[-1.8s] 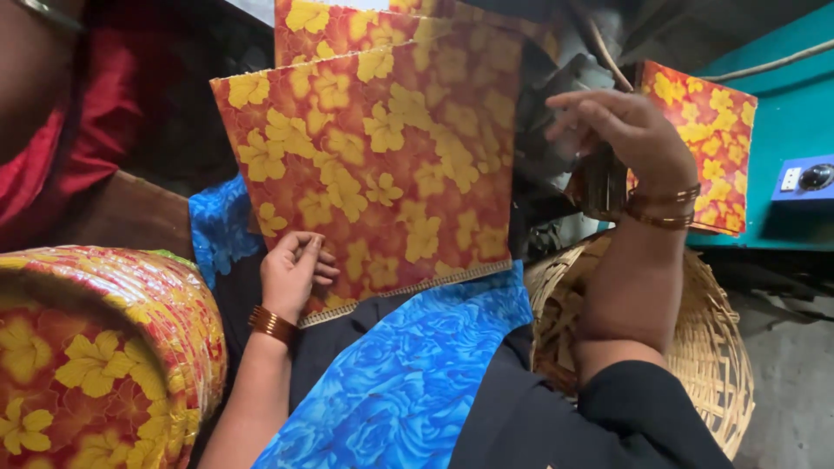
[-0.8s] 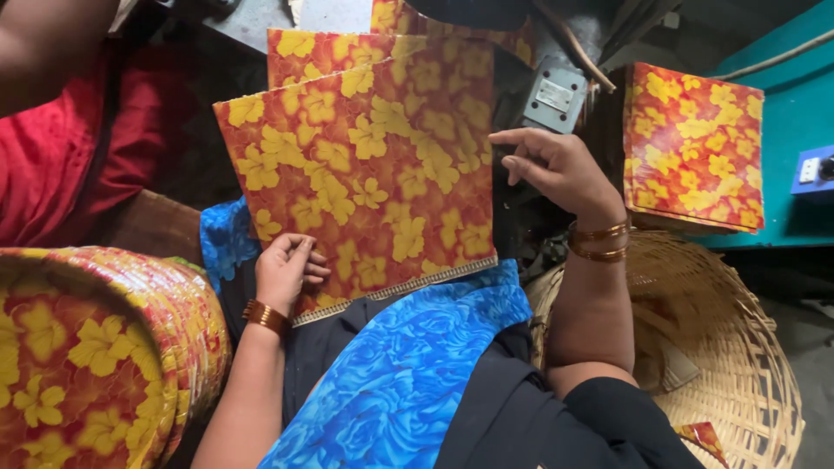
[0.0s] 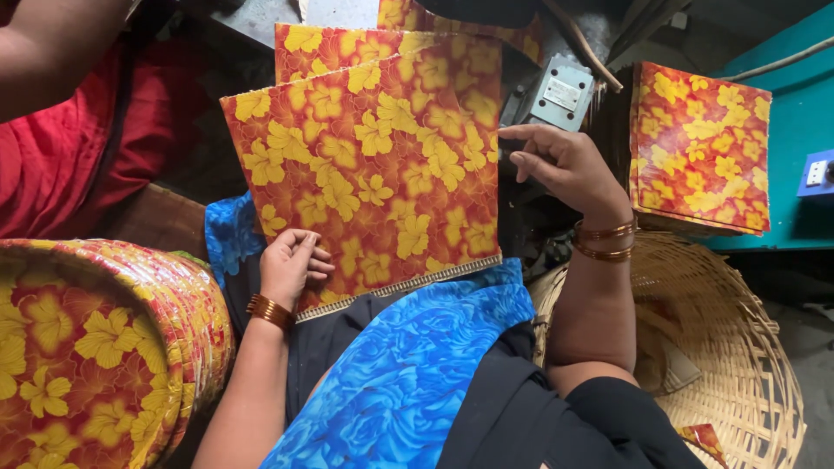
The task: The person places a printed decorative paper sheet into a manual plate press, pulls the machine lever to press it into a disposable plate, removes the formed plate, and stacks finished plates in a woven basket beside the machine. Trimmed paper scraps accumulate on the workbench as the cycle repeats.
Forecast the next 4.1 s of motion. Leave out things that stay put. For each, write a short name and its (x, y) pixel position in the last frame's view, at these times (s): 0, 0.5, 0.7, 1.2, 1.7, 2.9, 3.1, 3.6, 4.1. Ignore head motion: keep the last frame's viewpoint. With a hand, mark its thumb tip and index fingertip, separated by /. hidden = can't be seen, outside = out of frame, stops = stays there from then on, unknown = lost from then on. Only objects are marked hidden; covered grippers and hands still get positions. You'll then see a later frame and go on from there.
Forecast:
black press lever: hidden hidden hidden hidden hidden (581, 152) (581, 152) (581, 152) (556, 78)
floral paper trimming: hidden hidden hidden hidden hidden (769, 121) (770, 256) hidden hidden
left hand: (312, 235)/(318, 240) (312, 235)/(318, 240) (312, 235)/(318, 240) (315, 238)/(319, 242) (317, 242)/(323, 246) (317, 249)/(322, 254) (316, 246)/(320, 253) (345, 244)/(324, 248) (345, 245)/(321, 248)
right hand: (515, 158)/(503, 133) (515, 156)/(503, 131) (514, 156)/(502, 130) (523, 141)/(516, 116) (530, 149)/(528, 142) (818, 173)/(803, 170) (816, 315)/(821, 308) (650, 162)/(661, 153) (541, 55)/(542, 54)

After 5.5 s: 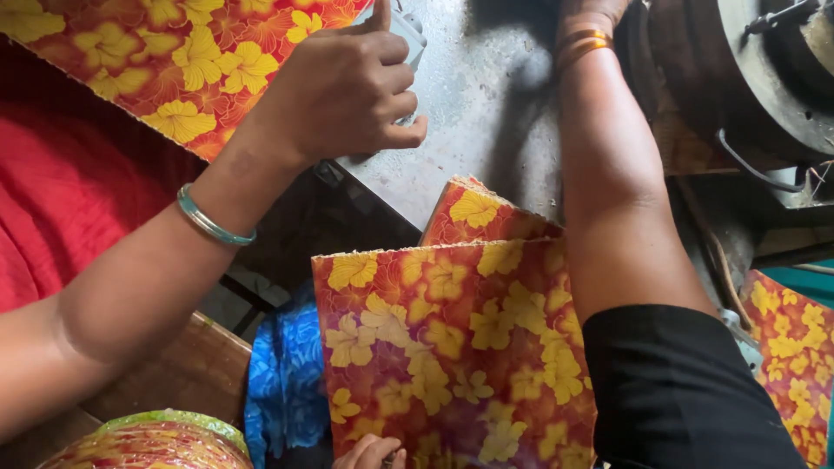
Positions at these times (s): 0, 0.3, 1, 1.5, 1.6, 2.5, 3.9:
black press lever: hidden hidden hidden hidden hidden (825, 337) (803, 318)
curved floral paper trimming: hidden hidden hidden hidden hidden (666, 115) (604, 178)
left hand: (401, 445)/(393, 443) (402, 436)/(397, 434) (421, 436)/(418, 433) (445, 439)/(427, 430) (449, 434)/(427, 424) (659, 119)/(635, 130) (598, 114)/(558, 102)

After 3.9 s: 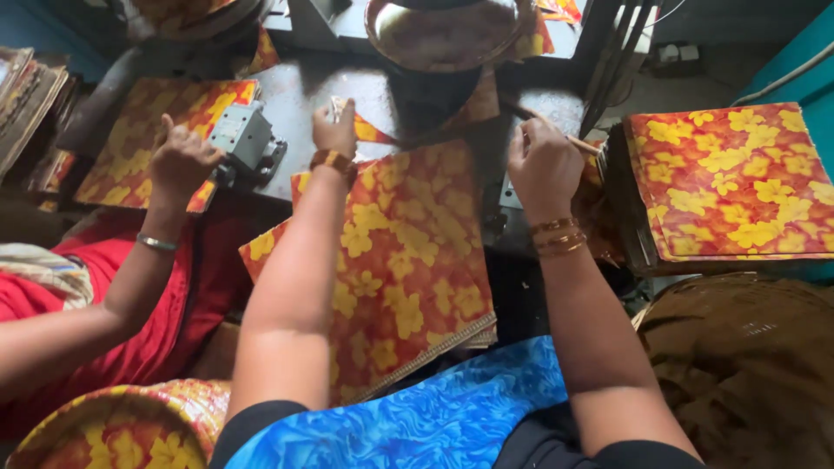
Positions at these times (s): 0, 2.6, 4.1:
curved floral paper trimming: (410, 134) outside hidden
round floral paper plate: (447, 29) outside outside
left hand: (352, 100)/(340, 108) outside (327, 375)/(326, 375)
right hand: (518, 128)/(522, 131) outside (425, 89)/(420, 82)

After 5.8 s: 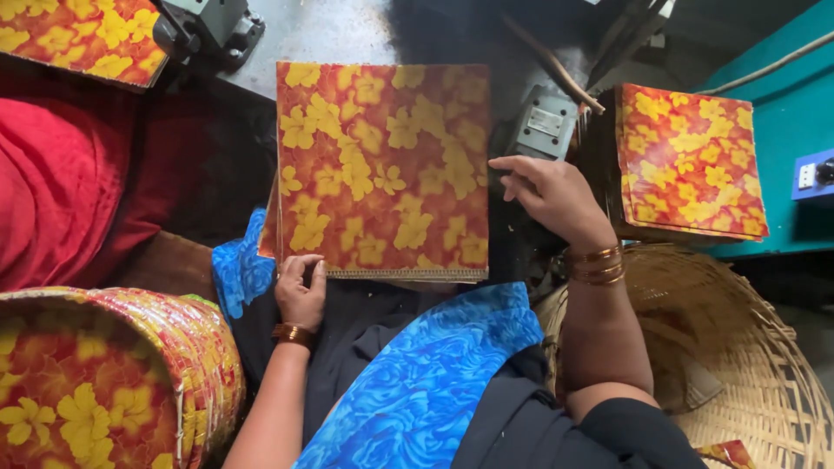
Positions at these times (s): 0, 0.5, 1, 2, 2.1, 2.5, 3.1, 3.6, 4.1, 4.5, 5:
black press lever: hidden hidden hidden hidden hidden hidden (559, 163) (559, 163) (559, 163) (559, 163) (561, 87)
left hand: (321, 262)/(319, 259) (320, 262)/(318, 260) (320, 264)/(317, 260) (321, 264)/(318, 261) (320, 263)/(318, 260) (319, 264)/(317, 261) (316, 264)/(313, 262) (308, 261)/(268, 240) (306, 260)/(261, 237) (302, 257)/(266, 235) (319, 231)/(290, 203)
right hand: (508, 181)/(496, 163) (506, 179)/(496, 160) (502, 181)/(495, 158) (502, 182)/(494, 159) (501, 182)/(496, 159) (502, 180)/(496, 158) (533, 183)/(534, 167) (421, 256)/(411, 249) (413, 272)/(403, 267) (485, 183)/(479, 185) (555, 90)/(568, 59)

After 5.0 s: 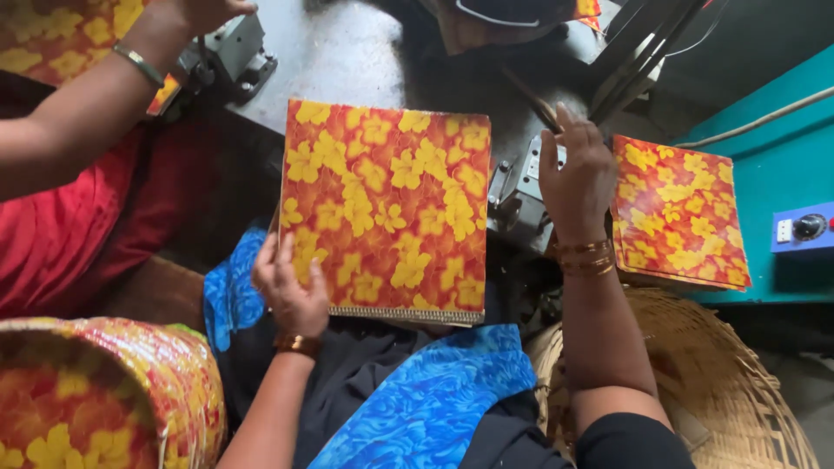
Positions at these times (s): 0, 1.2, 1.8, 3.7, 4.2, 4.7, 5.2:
black press lever: (554, 130) (578, 123) (583, 123) hidden hidden hidden hidden
curved floral paper trimming: hidden (404, 92) (327, 76) stops
round floral paper plate: hidden hidden outside outside outside outside (51, 458)
left hand: (312, 262)/(283, 235) (371, 94)/(372, 105) (432, 74)/(431, 42) outside (34, 376)/outside unknown
right hand: (547, 134)/(561, 107) (580, 108)/(581, 101) (586, 103)/(585, 96) unknown

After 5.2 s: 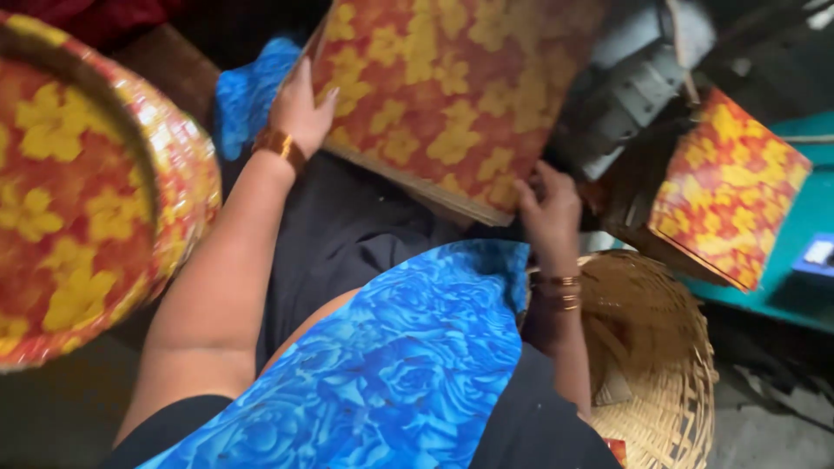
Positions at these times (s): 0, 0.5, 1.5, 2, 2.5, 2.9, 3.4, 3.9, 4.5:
stack of red and yellow floral sheets: (450, 78) (427, 75) (413, 132) (429, 79) stops
red and yellow floral sheet: (450, 76) (433, 70) (441, 4) outside outside stops
black press lever: hidden hidden hidden hidden (658, 163) (633, 160) hidden hidden hidden
left hand: (338, 92)/(307, 53) (305, 104)/(283, 90) (312, 122)/(307, 102) (339, 137)/(332, 114) (337, 133)/(331, 112) stops
right hand: (520, 184)/(537, 163) (519, 187)/(538, 157) (580, 102)/(570, 88) outside outside (634, 55)/(653, 26) (584, 133)/(574, 115) stops

